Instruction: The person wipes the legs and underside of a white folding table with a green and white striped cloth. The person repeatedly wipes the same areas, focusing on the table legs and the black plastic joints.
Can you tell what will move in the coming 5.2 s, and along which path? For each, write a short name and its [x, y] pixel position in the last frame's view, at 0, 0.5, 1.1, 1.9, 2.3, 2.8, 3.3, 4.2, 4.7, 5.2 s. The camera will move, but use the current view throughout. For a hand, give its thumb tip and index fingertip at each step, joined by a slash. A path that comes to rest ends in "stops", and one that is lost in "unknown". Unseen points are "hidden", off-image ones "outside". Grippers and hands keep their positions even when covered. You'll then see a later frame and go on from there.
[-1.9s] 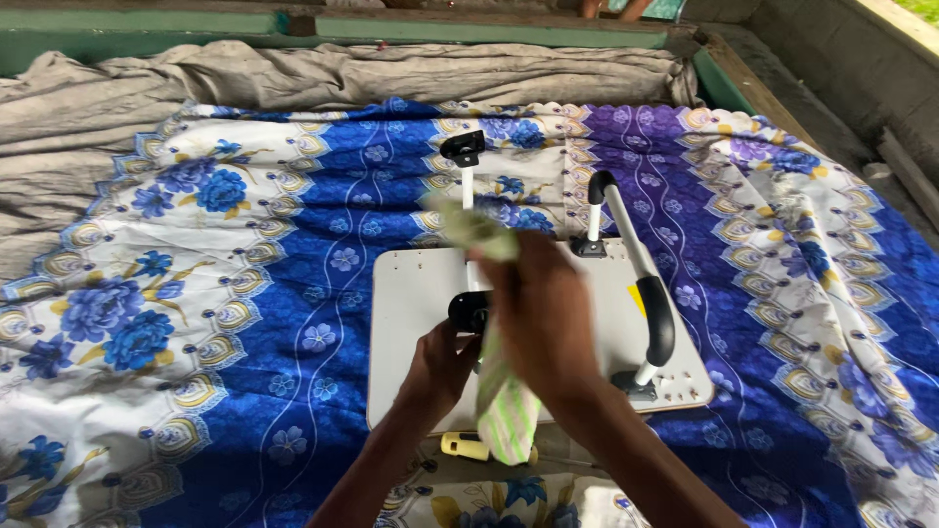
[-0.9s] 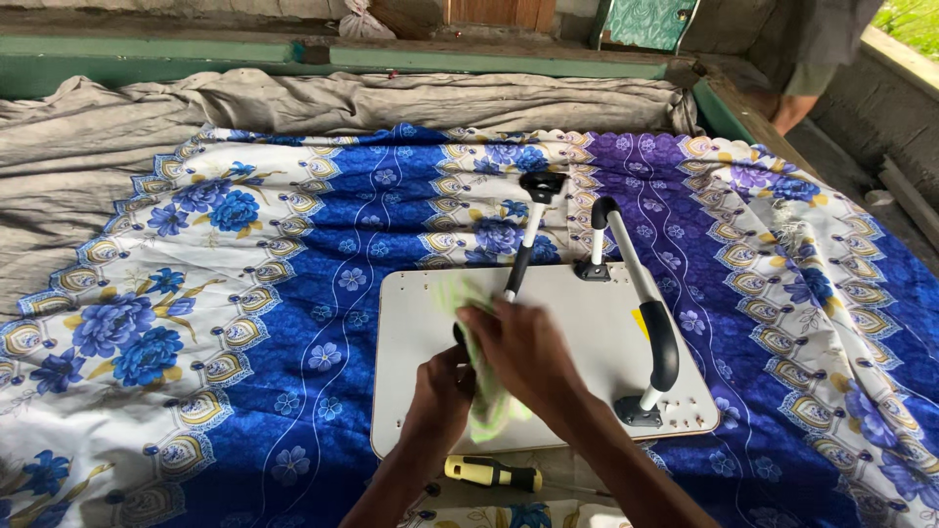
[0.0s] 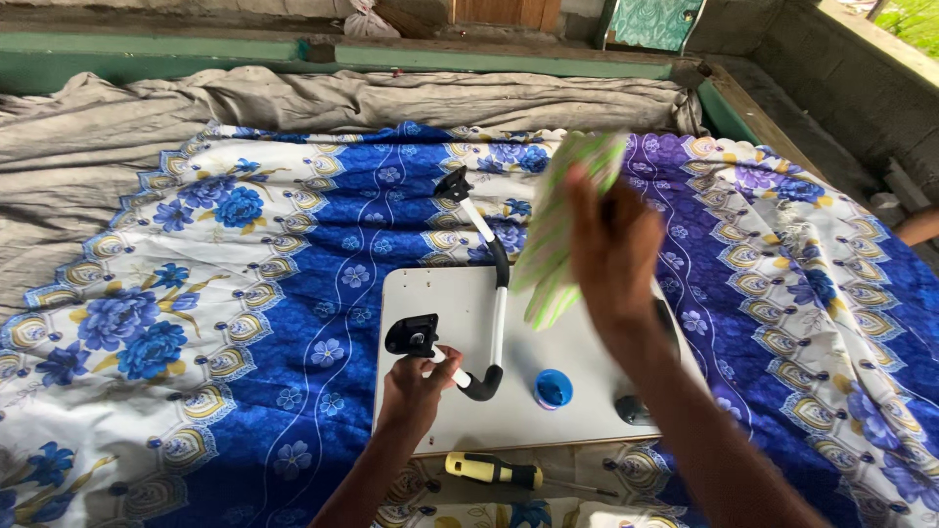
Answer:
green and white striped cloth: [558, 227] [464, 364] [468, 351] [488, 418] [491, 405] [450, 360] [473, 374] [451, 381] [479, 394] [445, 376]
white U-shaped table leg with black joints: [499, 320] [498, 316] [495, 307] [525, 319] [531, 314] [527, 306] [528, 298] [508, 290] [516, 290] [517, 296]
left hand: [453, 363]/[450, 364] [435, 379]/[448, 361] [437, 330]/[426, 325] [469, 352]/[457, 337] [457, 357]/[467, 335] [437, 346]/[439, 354] [445, 347]/[471, 354] [475, 384]/[453, 363] [482, 361]/[470, 344] [444, 369]/[439, 363]
right hand: [578, 183]/[585, 224] [470, 398]/[472, 389] [445, 371]/[457, 364] [461, 385]/[474, 362] [460, 367]/[463, 350] [457, 361]/[475, 330] [457, 336]/[487, 329] [437, 335]/[461, 328] [453, 323]/[474, 317] [436, 339]/[468, 333]

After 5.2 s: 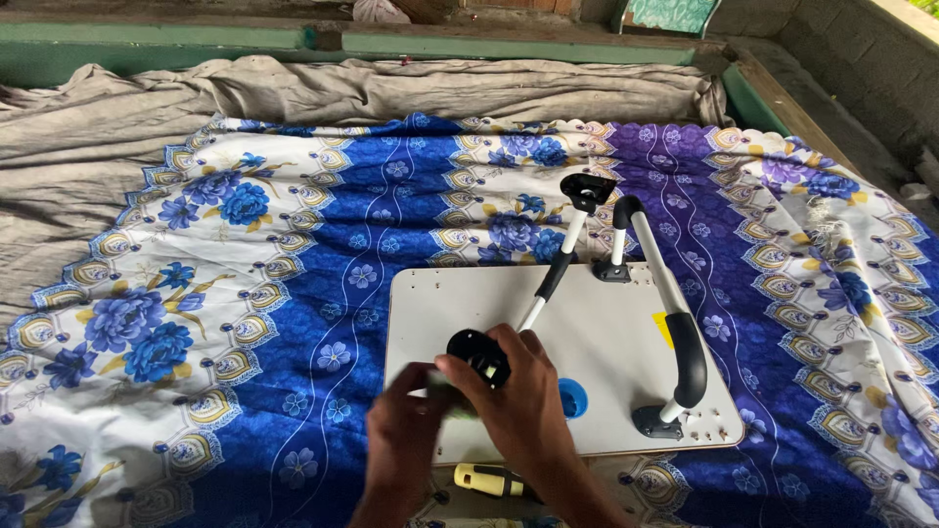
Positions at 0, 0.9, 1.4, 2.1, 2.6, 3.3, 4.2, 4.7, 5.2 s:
green and white striped cloth: [452, 396] [508, 371] [489, 335] [492, 317] [518, 329] [557, 280] [497, 398] [466, 396] [511, 331]
white U-shaped table leg with black joints: [530, 315] [522, 317] [506, 303] [485, 283] [481, 291] [482, 309] [480, 318] [473, 321] [498, 316]
left hand: [451, 389]/[446, 381] [469, 359]/[473, 336] [434, 316]/[435, 343] [477, 315]/[462, 321] [507, 339]/[497, 316] [535, 349]/[456, 306] [459, 368]/[474, 382] [475, 373]/[438, 365] [474, 375]/[443, 351]
right hand: [441, 363]/[476, 355] [445, 388]/[460, 371] [455, 385]/[467, 345] [474, 386]/[491, 369] [493, 393]/[505, 371] [591, 285]/[580, 264] [507, 376]/[501, 375] [481, 395]/[476, 376] [523, 306]/[524, 284]

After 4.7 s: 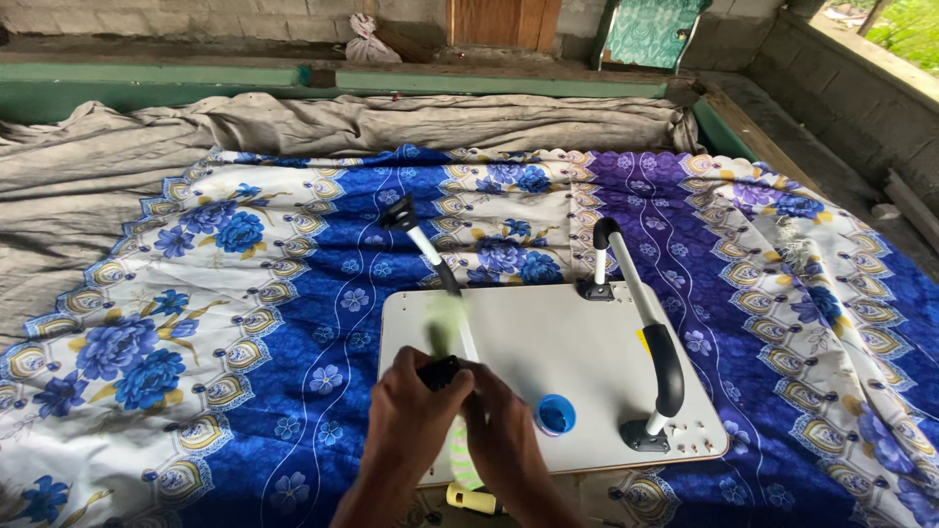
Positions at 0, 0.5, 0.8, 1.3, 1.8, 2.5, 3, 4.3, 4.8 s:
green and white striped cloth: [458, 403] [500, 341] [484, 365] [475, 339] [481, 381] [484, 376] [476, 346] [487, 395] [544, 222]
white U-shaped table leg with black joints: [464, 330] [485, 322] [476, 328] [470, 316] [470, 326] [467, 310] [483, 305] [484, 341] [465, 361]
left hand: [466, 379]/[431, 373] [464, 377]/[435, 357] [469, 393]/[440, 372] [455, 392]/[426, 384] [456, 382]/[428, 364] [467, 373]/[447, 364] [478, 374]/[458, 360] [482, 420]/[461, 403] [470, 402]/[440, 407]
right hand: [473, 401]/[467, 384] [511, 317]/[512, 297] [455, 420]/[442, 408] [448, 380]/[440, 339] [446, 420]/[427, 390] [446, 407]/[436, 389] [446, 386]/[439, 358] [475, 381]/[469, 367] [527, 235]/[534, 207]

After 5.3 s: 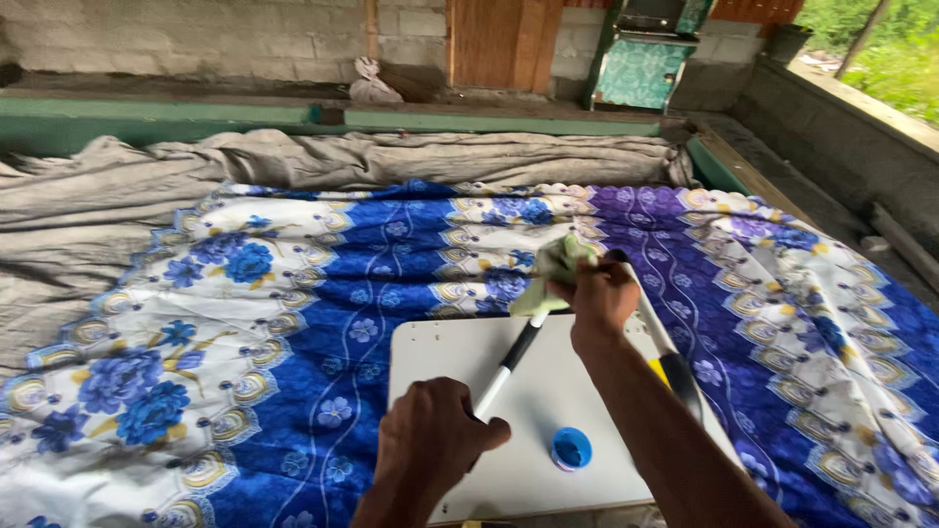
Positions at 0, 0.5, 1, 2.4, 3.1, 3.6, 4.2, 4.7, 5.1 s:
green and white striped cloth: [555, 273] [663, 208] [592, 261] [567, 259] [551, 257] [568, 286] [509, 299] [518, 334] [487, 372]
white U-shaped table leg with black joints: [494, 386] [497, 388] [489, 378] [492, 382] [495, 379] [493, 379] [476, 364] stops
left hand: [498, 434]/[465, 437] [494, 431]/[462, 439] [497, 429]/[462, 440] [479, 405]/[451, 426] [479, 402]/[450, 426] [470, 408]/[445, 420] [479, 393]/[453, 408] [489, 393]/[464, 416] [464, 371]/[433, 400]
right hand: [568, 271]/[575, 271] [710, 182]/[702, 189] [559, 280]/[561, 266] [547, 275]/[553, 266] [541, 252]/[560, 242] [570, 250]/[571, 267] [521, 273]/[552, 264] [519, 269]/[549, 279] [489, 343]/[498, 327]

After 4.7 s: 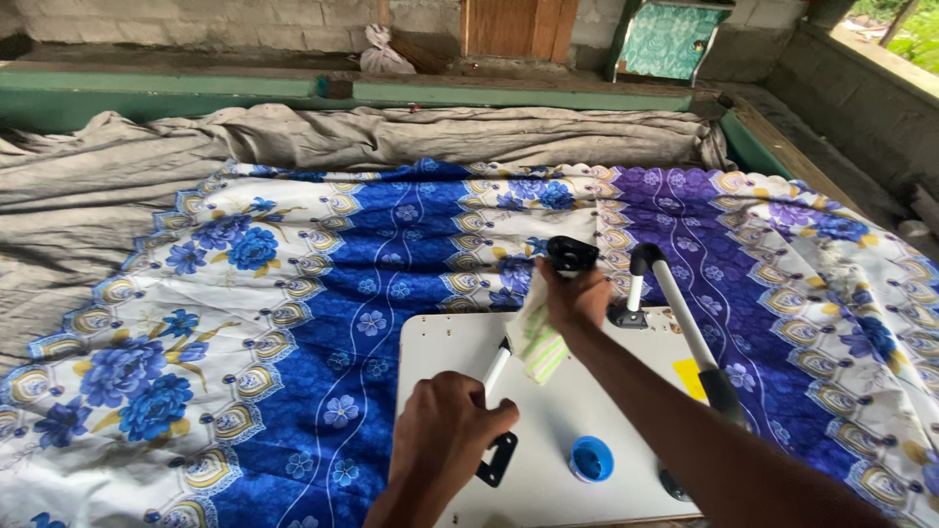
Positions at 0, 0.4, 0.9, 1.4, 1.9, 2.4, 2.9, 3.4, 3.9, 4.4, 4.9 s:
green and white striped cloth: [538, 337] [504, 379] [479, 463] [484, 367] [463, 383] stops
white U-shaped table leg with black joints: [494, 373] [492, 374] [493, 380] [512, 373] [469, 365] [473, 354] stops
left hand: [508, 413]/[480, 437] [480, 386]/[446, 418] [461, 388]/[466, 387] [477, 399]/[446, 430] [472, 409]/[456, 432] [459, 394]/[433, 435] [463, 383]/[436, 430] [463, 383]/[431, 431] [463, 380]/[430, 426] [465, 382]/[441, 429] [469, 379]/[440, 425]
right hand: [540, 263]/[572, 274] [506, 342]/[516, 325] [461, 437]/[460, 436] [478, 421]/[472, 392] [576, 366]/[581, 364] [584, 367]/[587, 313] [550, 366]/[557, 362] [551, 369]/[556, 333] [546, 366]/[554, 329] [535, 383]/[538, 362] [491, 370]/[499, 330]

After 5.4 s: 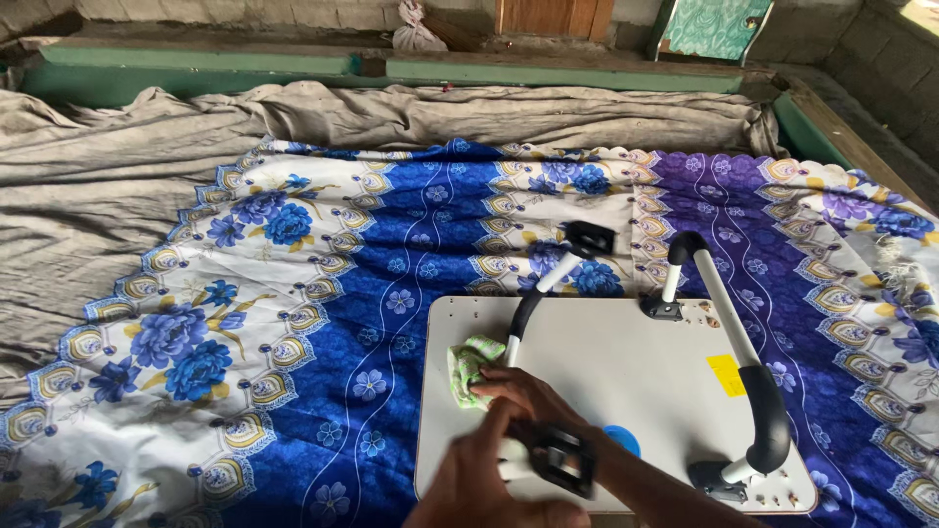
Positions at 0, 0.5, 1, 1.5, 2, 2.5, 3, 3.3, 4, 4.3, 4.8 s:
green and white striped cloth: [472, 370] [470, 374] [486, 353] [469, 399] [494, 383] [525, 376] [524, 396] [512, 412] [482, 510] outside outside
white U-shaped table leg with black joints: [509, 356] [506, 361] [508, 365] [504, 375] [524, 382] [527, 409] [529, 414] [527, 385] [549, 427] [537, 430] [521, 414]
left hand: [565, 512]/[539, 423] [578, 497]/[550, 423] [527, 450]/[505, 439] [490, 432]/[478, 422] [499, 450]/[485, 447] [488, 462]/[479, 441] [495, 454]/[489, 450] [505, 480]/[455, 404] [502, 462]/[446, 397] [503, 463]/[448, 414] [476, 476]/[398, 455]
right hand: [489, 424]/[485, 384] [485, 407]/[477, 390] [502, 379]/[498, 364] [487, 434]/[489, 431] [500, 423]/[498, 413] [536, 375]/[536, 362] [538, 402]/[538, 393] [521, 393]/[529, 388] [490, 465]/[475, 442] [474, 487]/[486, 464] [469, 504]/[488, 467]

